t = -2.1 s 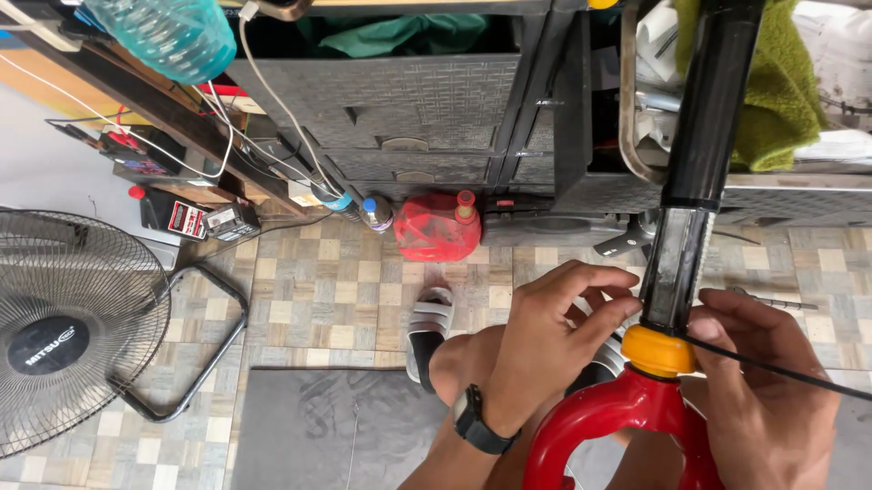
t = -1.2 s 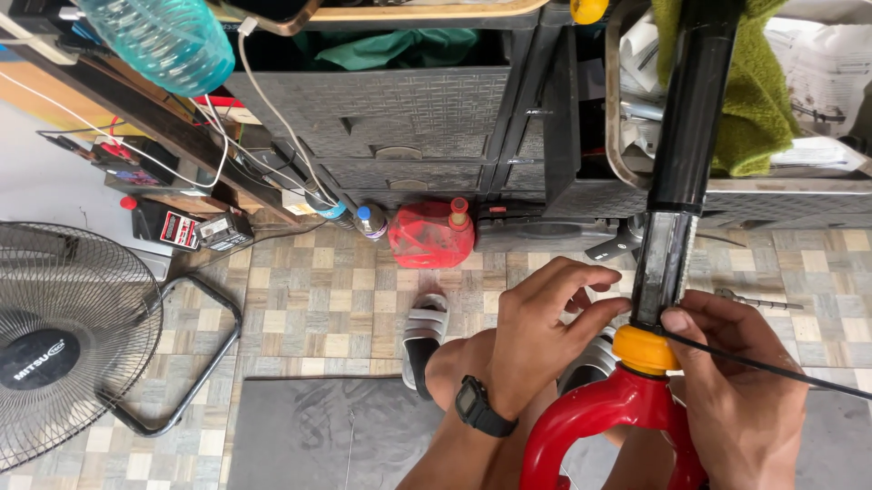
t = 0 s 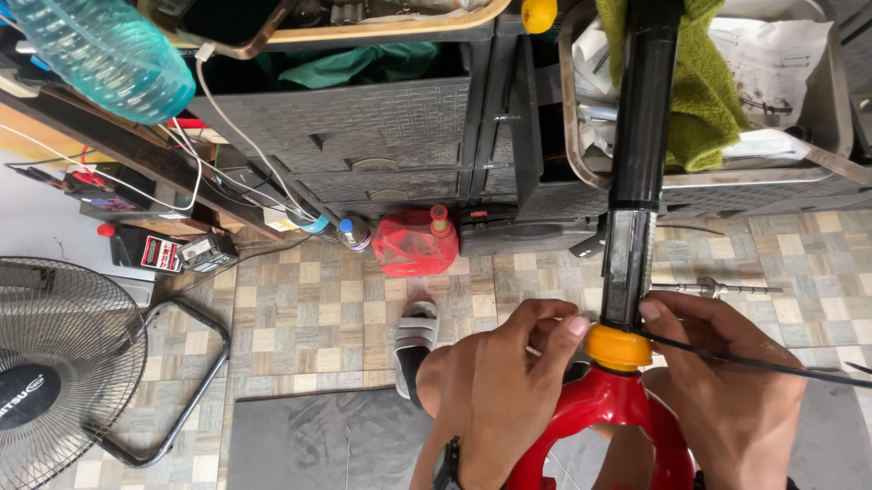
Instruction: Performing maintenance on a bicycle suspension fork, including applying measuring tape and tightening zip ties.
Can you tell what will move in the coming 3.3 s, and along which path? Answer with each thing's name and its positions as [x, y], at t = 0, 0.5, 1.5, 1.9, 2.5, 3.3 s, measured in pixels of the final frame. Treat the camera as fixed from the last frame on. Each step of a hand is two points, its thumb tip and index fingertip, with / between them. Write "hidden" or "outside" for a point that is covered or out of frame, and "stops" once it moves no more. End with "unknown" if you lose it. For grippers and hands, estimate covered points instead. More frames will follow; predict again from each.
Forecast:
red and black bicycle suspension fork: [617, 354] [615, 352] [580, 345] [576, 346] [582, 343] [554, 333]
left hand: [583, 321]/[573, 314] [582, 323]/[573, 319] [590, 376]/[571, 358] [590, 377]/[581, 373] [591, 390]/[581, 369] [455, 345]/[470, 349]
right hand: [653, 311]/[660, 299] [655, 288]/[668, 275] [694, 328]/[615, 316] [631, 293]/[616, 285] [650, 313]/[633, 295] [673, 482]/[689, 469]

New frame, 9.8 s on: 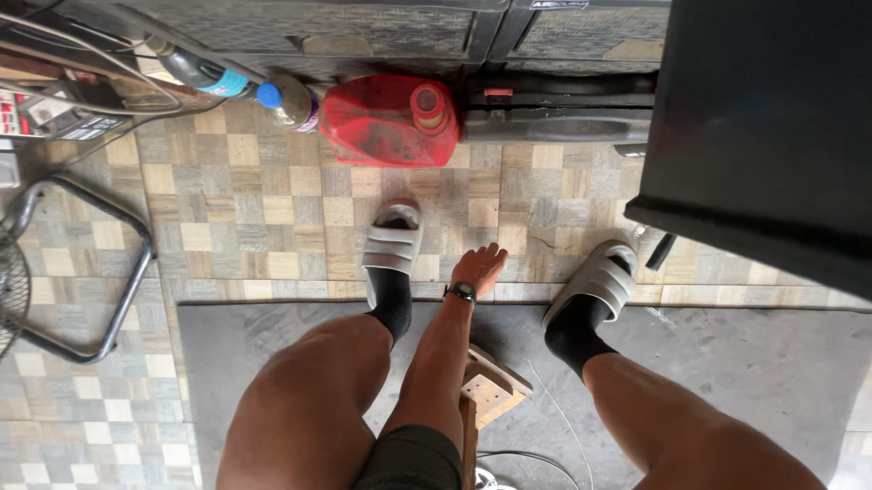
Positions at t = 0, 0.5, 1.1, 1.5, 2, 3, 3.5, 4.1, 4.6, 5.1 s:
red and black bicycle suspension fork: hidden [710, 456] outside stops
left hand: [495, 265]/[499, 258] [507, 232]/[509, 231] unknown

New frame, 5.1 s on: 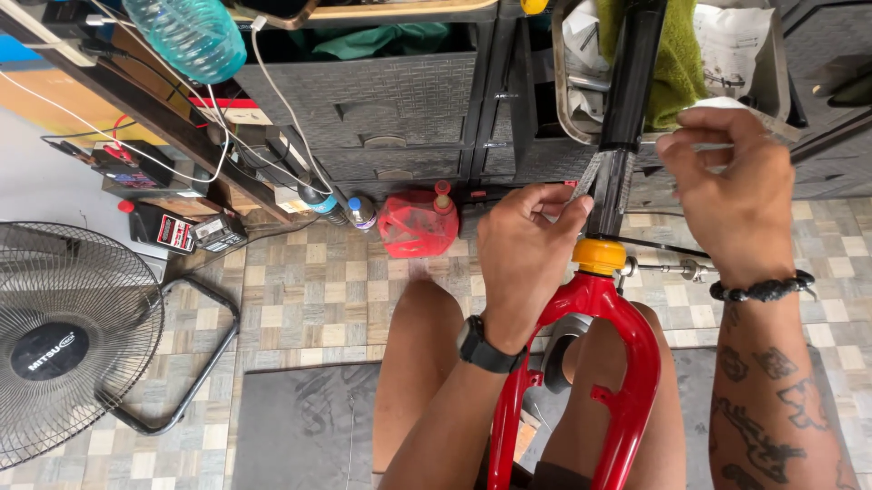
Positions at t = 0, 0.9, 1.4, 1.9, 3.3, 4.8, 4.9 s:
silver needle bearing strip: [585, 185] [592, 169] [592, 168] [593, 167] [597, 180] stops
long black zip tie: [668, 248] [668, 248] [668, 248] [668, 248] [666, 289] [696, 324] [698, 327]
left hand: [585, 197]/[566, 189] [593, 185]/[578, 189] [596, 186]/[582, 190] [597, 183]/[583, 187] [599, 212]/[584, 215] [610, 212]/[585, 206] [611, 212]/[586, 206]
right hand: [672, 146]/[686, 122] [610, 172]/[644, 131] [609, 175]/[664, 115] [610, 175]/[660, 116] [627, 233]/[600, 240] [671, 246]/[607, 246] [670, 245]/[609, 247]

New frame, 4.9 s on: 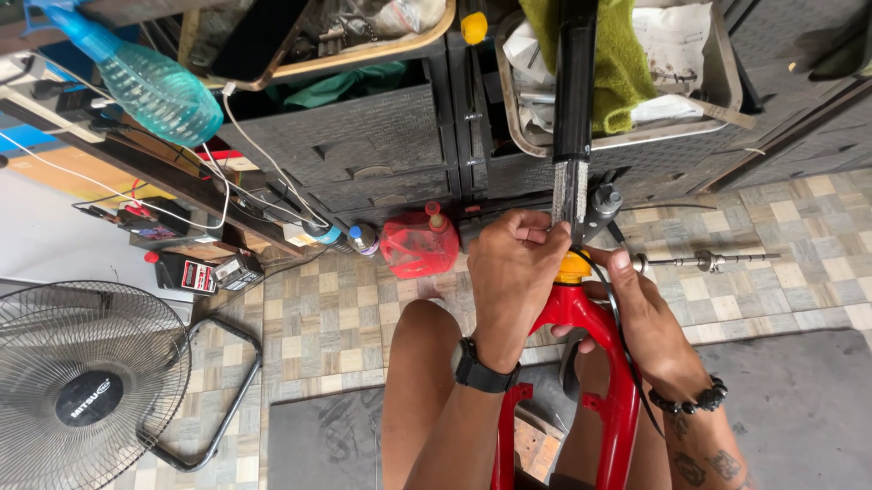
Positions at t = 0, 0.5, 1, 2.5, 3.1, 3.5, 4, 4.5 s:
red and black bicycle suspension fork: [572, 276] [561, 259] [561, 259] [567, 266] [557, 267] [557, 267] [563, 268] [553, 263]
long black zip tie: [621, 333] [632, 293] [615, 285] [660, 317] [663, 317] [666, 316] [696, 324] outside
left hand: [564, 225]/[546, 220] [426, 266]/[430, 269] [435, 291]/[436, 291] [571, 258]/[531, 212] [457, 286]/[466, 277] [478, 293]/[482, 283] [500, 345]/[517, 323] [647, 392]/[599, 337]
right hand: [622, 252]/[580, 256] [642, 295]/[617, 296] [613, 300]/[602, 291] [615, 317]/[609, 305] [613, 312]/[609, 298] [616, 312]/[611, 300] [645, 307]/[619, 304] [651, 363]/[604, 357]

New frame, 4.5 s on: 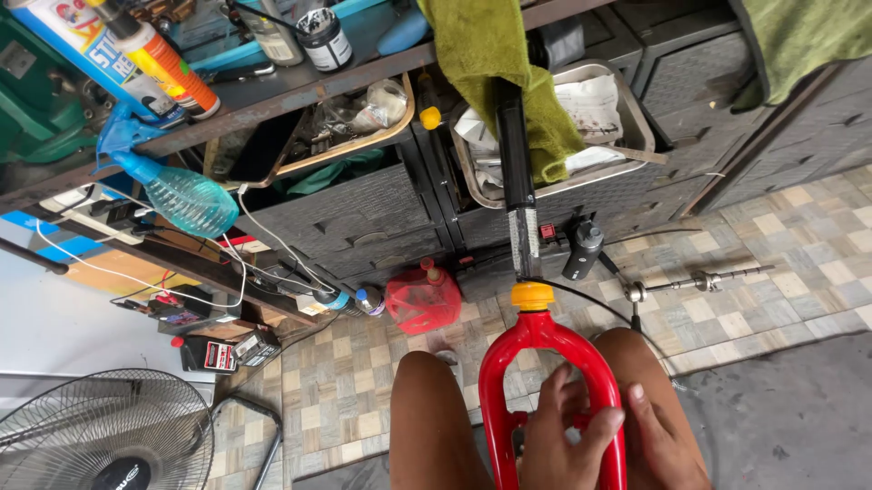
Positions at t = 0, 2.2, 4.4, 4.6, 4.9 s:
red and black bicycle suspension fork: [533, 304] hidden [444, 265] [455, 249] [475, 207]

